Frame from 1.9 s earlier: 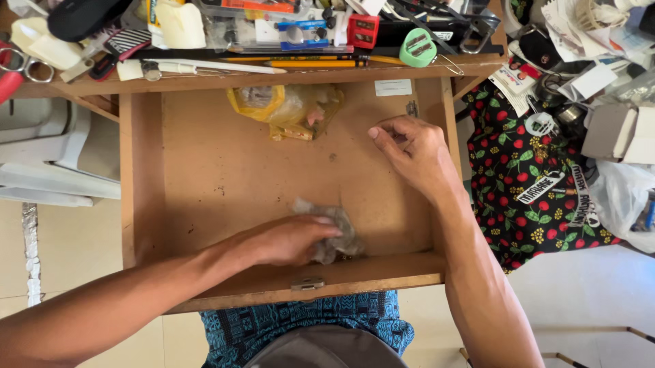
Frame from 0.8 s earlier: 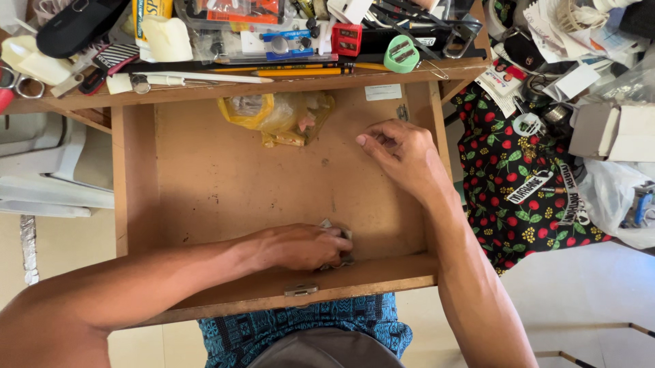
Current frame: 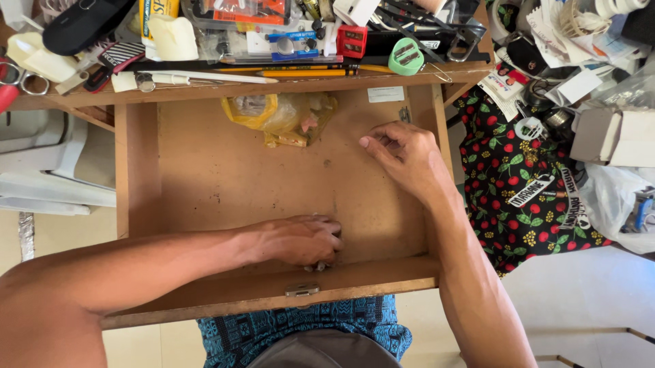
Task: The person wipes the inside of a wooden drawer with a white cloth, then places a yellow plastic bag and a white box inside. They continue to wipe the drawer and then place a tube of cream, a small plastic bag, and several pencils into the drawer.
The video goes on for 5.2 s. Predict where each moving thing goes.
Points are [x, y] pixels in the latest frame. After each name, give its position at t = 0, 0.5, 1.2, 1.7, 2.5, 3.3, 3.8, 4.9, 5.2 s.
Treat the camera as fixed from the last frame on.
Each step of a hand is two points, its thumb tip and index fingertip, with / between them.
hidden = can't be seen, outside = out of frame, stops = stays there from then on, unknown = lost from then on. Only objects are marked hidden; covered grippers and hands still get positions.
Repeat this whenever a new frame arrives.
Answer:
crumpled dirty gray wipe: [325, 258] [341, 249] [325, 225] [323, 219] [336, 260] [339, 266] [324, 263] [265, 113] [275, 113]
yellow plastic bag: [278, 117] [278, 117] [278, 117] [278, 117] [278, 117] [278, 117] [278, 117] [286, 120] [308, 124]
left hand: [311, 272]/[320, 268] [340, 254]/[339, 257] [325, 224]/[328, 217] [308, 245]/[311, 234] [317, 263]/[339, 260] [334, 260]/[342, 263] [313, 266]/[320, 260] [275, 129]/[267, 106] [302, 114]/[308, 106]
right hand: [365, 142]/[373, 136] [365, 142]/[373, 135] [364, 139]/[373, 133] [364, 140]/[373, 132] [362, 141]/[370, 135] [360, 146]/[370, 138] [337, 143]/[346, 129] [299, 146]/[301, 126] [319, 134]/[308, 95]

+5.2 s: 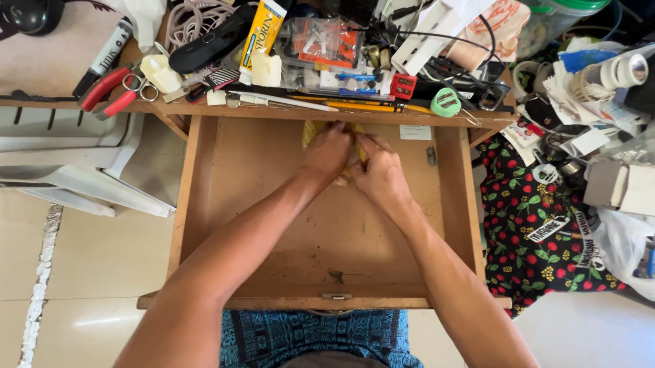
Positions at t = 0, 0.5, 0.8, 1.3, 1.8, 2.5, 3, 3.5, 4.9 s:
crumpled dirty gray wipe: [323, 139] [338, 141] [346, 141] hidden hidden hidden hidden hidden [342, 131]
yellow plastic bag: [350, 151] [352, 150] [352, 154] [327, 151] [325, 168] stops
white cloth wipe: [146, 20] [146, 20] [146, 20] [146, 20] [146, 20] outside outside [280, 166] [274, 185]
left hand: [344, 143]/[349, 137] [353, 145]/[359, 132] [331, 152]/[344, 141] [272, 157]/[275, 133] [146, 59]/outside outside outside [235, 137]/[239, 130] [255, 186]/[259, 180]
right hand: [361, 160]/[356, 127] [360, 153]/[358, 125] [362, 162]/[365, 134] [303, 188]/[303, 142] [164, 89]/[163, 5] [141, 22]/outside outside [272, 131]/[275, 122] [321, 173]/[318, 165]

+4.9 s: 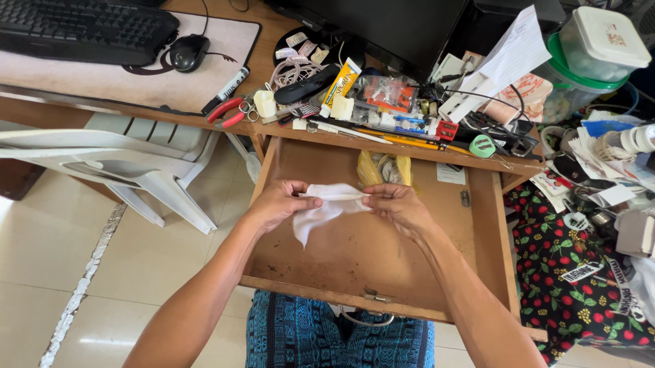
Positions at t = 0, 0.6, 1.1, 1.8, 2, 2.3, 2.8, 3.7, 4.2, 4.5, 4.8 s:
yellow plastic bag: [384, 172] [384, 172] [390, 184] [411, 192] [410, 192] [390, 187] [380, 181] stops
white cloth wipe: [327, 206] [323, 222] [321, 202] [339, 179] [354, 203] [319, 169] [291, 199] [284, 221] [278, 211] [296, 153] [254, 242]
left hand: [321, 200]/[321, 199] [302, 180]/[292, 172] [341, 213]/[330, 182] [372, 182]/[369, 174] [368, 227]/[378, 208] [340, 164]/[336, 155] [300, 210]/[291, 189] [280, 246]/[291, 222] [278, 228]/[278, 217] [293, 166]/[296, 158] [241, 253]/[238, 241]
right hand: [368, 200]/[366, 193] [370, 194]/[374, 184] [396, 190]/[397, 177] [427, 186]/[430, 178] [426, 186]/[429, 176] [404, 183]/[406, 176] [388, 170]/[392, 159] [359, 206]/[366, 182] [362, 210]/[365, 191] [361, 212]/[365, 198] [367, 212]/[370, 199]

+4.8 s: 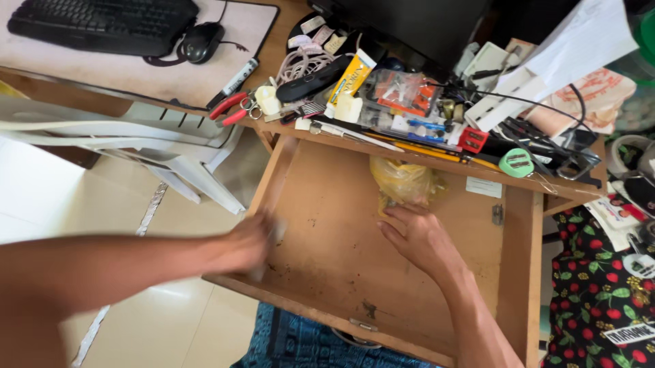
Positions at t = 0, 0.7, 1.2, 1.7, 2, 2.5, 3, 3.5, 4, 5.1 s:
white cloth wipe: [271, 238] [299, 181] [291, 241] [286, 243] [335, 281] [424, 259] [483, 228] [487, 266] [530, 317] [558, 219]
left hand: [257, 249]/[256, 237] [283, 179]/[296, 158] [275, 257]/[280, 244] [298, 263]/[291, 266] [346, 265]/[349, 256] [410, 268]/[429, 243] [460, 244]/[471, 229] [475, 256]/[480, 254] [540, 320]/[551, 310] [538, 240]/[557, 231]
right hand: [380, 226]/[386, 211] [383, 229]/[387, 214] [391, 227]/[395, 214] [406, 220]/[406, 204] [436, 222]/[441, 210] [540, 239]/[545, 228] [560, 238]/[563, 228] [539, 231]/[540, 220] [554, 233]/[554, 223] [581, 237]/[580, 227]

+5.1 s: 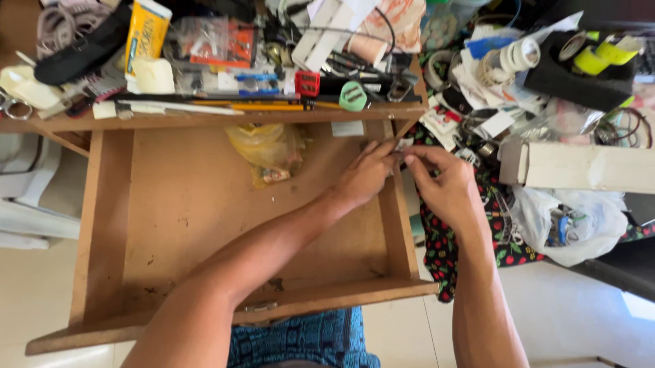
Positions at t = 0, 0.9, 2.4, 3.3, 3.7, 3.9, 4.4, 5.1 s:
white cloth wipe: [400, 149] [375, 239] [161, 283] [224, 294] [151, 290] [178, 283] [246, 263] [265, 190]
left hand: [390, 172]/[402, 160] [369, 222]/[378, 216] [177, 246]/[182, 249] [210, 298]/[226, 293] [179, 283]/[182, 271] [173, 299]/[169, 291] [246, 247]/[256, 245] [285, 205]/[296, 195]
right hand: [410, 161]/[409, 153] [378, 158]/[379, 150] [298, 224]/[305, 153] [307, 213]/[318, 149] [315, 193]/[329, 142] [314, 190]/[329, 141] [318, 180]/[332, 149] [322, 172]/[338, 146]

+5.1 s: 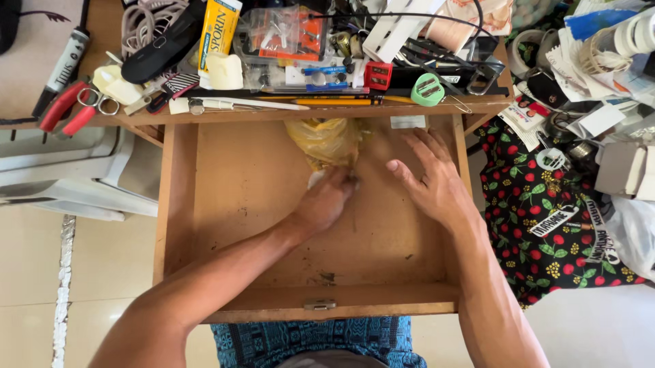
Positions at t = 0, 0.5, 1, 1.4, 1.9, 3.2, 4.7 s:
white cloth wipe: [323, 180] [330, 195] [413, 219] [345, 243] [334, 247] [290, 268] [281, 238]
left hand: [343, 197]/[354, 187] [351, 217]/[363, 205] [416, 246]/[435, 245] [331, 273]/[352, 282] [329, 271]/[355, 274] [282, 286]/[294, 287] [268, 240]/[278, 234]
right hand: [390, 167]/[406, 138] [394, 162]/[409, 137] [409, 156]/[420, 136] [407, 155]/[417, 135] [398, 156]/[408, 137] [399, 158]/[407, 140] [353, 197]/[361, 145]

